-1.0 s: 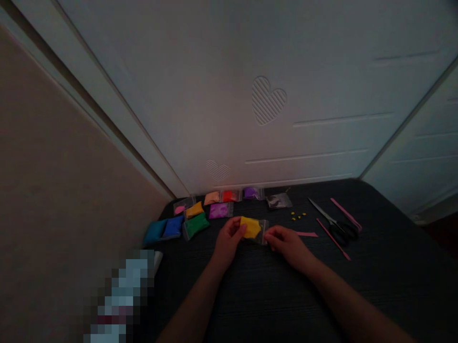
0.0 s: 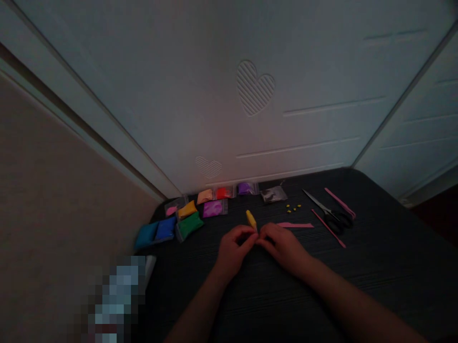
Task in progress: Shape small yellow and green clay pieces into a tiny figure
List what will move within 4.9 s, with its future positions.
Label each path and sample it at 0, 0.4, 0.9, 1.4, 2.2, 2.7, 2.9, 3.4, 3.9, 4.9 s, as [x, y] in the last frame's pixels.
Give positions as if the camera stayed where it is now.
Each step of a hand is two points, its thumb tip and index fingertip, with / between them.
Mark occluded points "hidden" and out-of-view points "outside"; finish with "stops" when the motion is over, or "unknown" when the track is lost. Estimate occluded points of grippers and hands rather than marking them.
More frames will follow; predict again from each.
left hand: [256, 237]/[256, 234] [256, 239]/[258, 239] [251, 237]/[254, 243] [254, 239]/[258, 245] [254, 240]/[257, 249] [253, 239]/[255, 248] [254, 237]/[256, 244] stops

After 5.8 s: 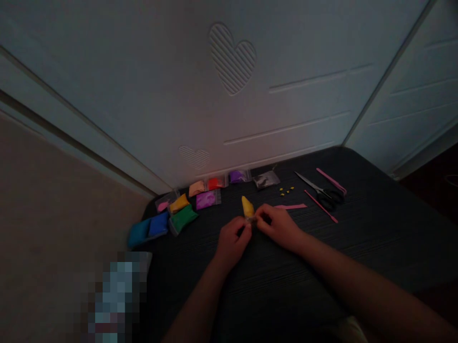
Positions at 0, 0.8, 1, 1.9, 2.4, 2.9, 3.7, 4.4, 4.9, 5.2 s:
clear bag of bright yellow clay: [248, 208] [247, 206] [249, 209] [244, 218] [242, 217] [246, 220] [246, 224] [245, 221] stops
left hand: [251, 226]/[252, 233] [247, 220]/[242, 207] [248, 222]/[246, 208] [248, 224]/[246, 206] [242, 223]/[246, 208] [246, 226]/[249, 209] [245, 228]/[251, 214] [243, 229]/[250, 214] [242, 228]/[246, 213] [241, 228]/[245, 213]
right hand: [259, 220]/[256, 221] [259, 219]/[255, 217] [261, 217]/[256, 214] [260, 214]/[256, 216] [254, 220]/[252, 223] [256, 214]/[250, 214] [254, 221]/[248, 218] stops

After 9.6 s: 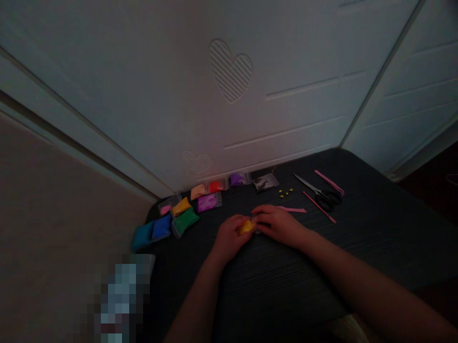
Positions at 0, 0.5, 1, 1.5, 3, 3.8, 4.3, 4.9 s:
clear bag of bright yellow clay: [247, 227] [247, 226] [236, 217] [242, 219] [236, 215] [237, 214] [229, 213] [219, 216]
small yellow clay piece: hidden hidden [257, 211] [257, 217] [259, 216] hidden hidden [251, 231]
left hand: [251, 232]/[253, 222] [249, 231]/[252, 220] [237, 222]/[238, 210] [242, 225]/[244, 212] [235, 220]/[236, 206] [235, 220]/[236, 206] [232, 216]/[229, 204] [226, 213]/[226, 209]
right hand: [258, 227]/[252, 224] [258, 229]/[254, 226] [262, 210]/[259, 212] [259, 216]/[253, 212] [259, 217]/[257, 211] [259, 209]/[257, 208] [262, 210]/[257, 206] [255, 235]/[254, 234]

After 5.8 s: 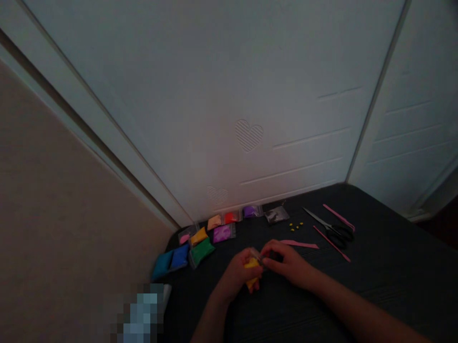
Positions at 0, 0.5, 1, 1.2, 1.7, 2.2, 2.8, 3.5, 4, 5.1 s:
clear bag of bright yellow clay: [253, 270] [248, 251] [250, 254] [248, 254] [248, 254] [252, 253] [255, 254] [255, 254] [254, 253] [244, 233]
left hand: [263, 268]/[261, 260] [252, 250]/[250, 244] [252, 251]/[254, 247] [252, 251]/[254, 248] [250, 252]/[251, 246] [257, 255]/[256, 247] [258, 255]/[258, 249] [259, 255]/[258, 249] [257, 252]/[256, 247] [239, 244]/[236, 233]
right hand: [264, 261]/[262, 258] [266, 251]/[263, 251] [263, 262]/[252, 249] [260, 267]/[249, 252] [263, 256]/[254, 247] [264, 253]/[259, 250] [267, 247]/[267, 242] [268, 247]/[265, 246] [267, 249]/[265, 250] [267, 262]/[265, 263]

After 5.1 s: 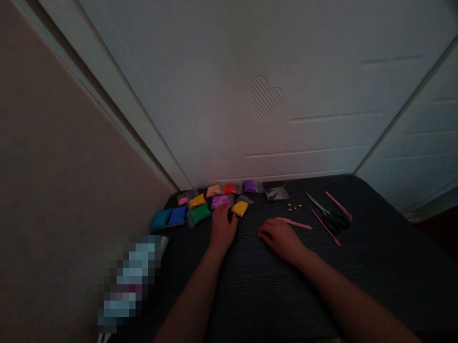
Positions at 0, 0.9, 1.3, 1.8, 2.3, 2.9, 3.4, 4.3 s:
small yellow clay piece: hidden hidden [259, 232] [264, 226] [265, 222] [264, 225] stops
left hand: [236, 215]/[234, 205] [231, 214]/[230, 207] [231, 215]/[232, 209] [232, 215]/[232, 209] [232, 215]/[233, 209] [235, 215]/[237, 209] [236, 214]/[238, 210] [252, 223]/[259, 220]
right hand: [261, 235]/[259, 235] [262, 227]/[260, 231] [259, 234]/[259, 232] [263, 228]/[264, 227] [265, 226]/[263, 222] [263, 230]/[262, 225] [263, 231]/[255, 227] [262, 230]/[256, 221]

